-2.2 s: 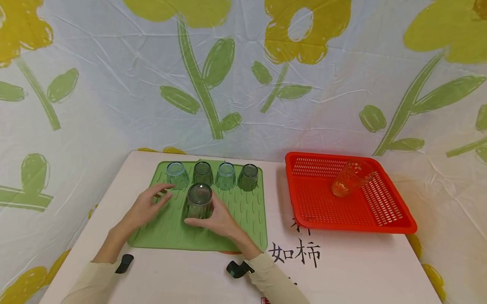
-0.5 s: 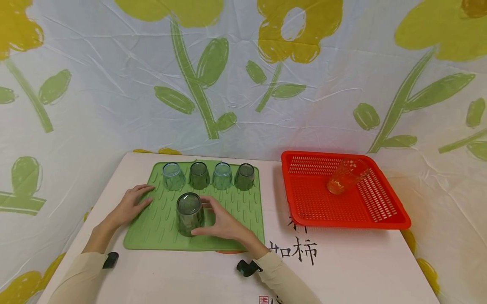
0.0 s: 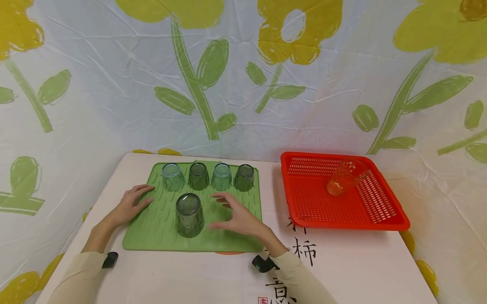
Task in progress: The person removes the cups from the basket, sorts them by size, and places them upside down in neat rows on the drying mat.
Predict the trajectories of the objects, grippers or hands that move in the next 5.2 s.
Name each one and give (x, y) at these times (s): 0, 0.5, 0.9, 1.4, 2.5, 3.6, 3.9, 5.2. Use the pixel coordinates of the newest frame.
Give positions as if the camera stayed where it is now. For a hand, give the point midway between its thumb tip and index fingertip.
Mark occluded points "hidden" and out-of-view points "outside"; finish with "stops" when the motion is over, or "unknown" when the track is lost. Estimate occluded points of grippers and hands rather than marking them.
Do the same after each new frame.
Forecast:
right hand: (211, 211) (229, 202) (250, 191) (280, 178) (343, 158) (357, 169) (352, 172) (355, 165)

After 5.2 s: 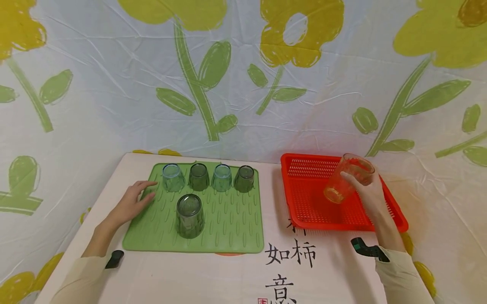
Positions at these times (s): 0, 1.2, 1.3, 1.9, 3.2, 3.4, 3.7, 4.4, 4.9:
tall amber glass: (348, 179) (319, 183) (317, 184) (296, 189) (257, 198) (257, 197) (259, 198) (253, 205) (251, 210)
left hand: (155, 189) (181, 178) (184, 178) (217, 190) (251, 207) (249, 208) (244, 204) (244, 198) (259, 205)
right hand: (354, 167) (323, 173) (320, 173) (298, 181) (263, 188) (267, 187) (274, 190) (262, 210) (248, 211)

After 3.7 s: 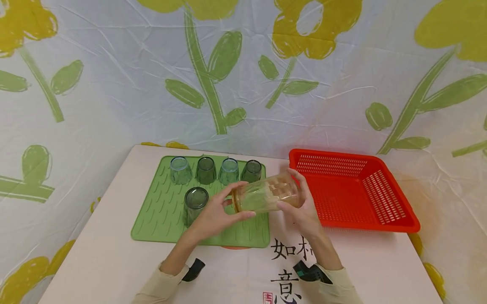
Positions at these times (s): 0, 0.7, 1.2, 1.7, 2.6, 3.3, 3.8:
tall amber glass: (267, 194) (261, 200) (259, 205) (256, 205) (242, 209) (238, 209) (238, 209)
left hand: (252, 200) (252, 194) (268, 201) (263, 199) (230, 186) (205, 178) (192, 176)
right hand: (283, 186) (269, 206) (255, 206) (251, 204) (238, 205) (233, 207) (238, 209)

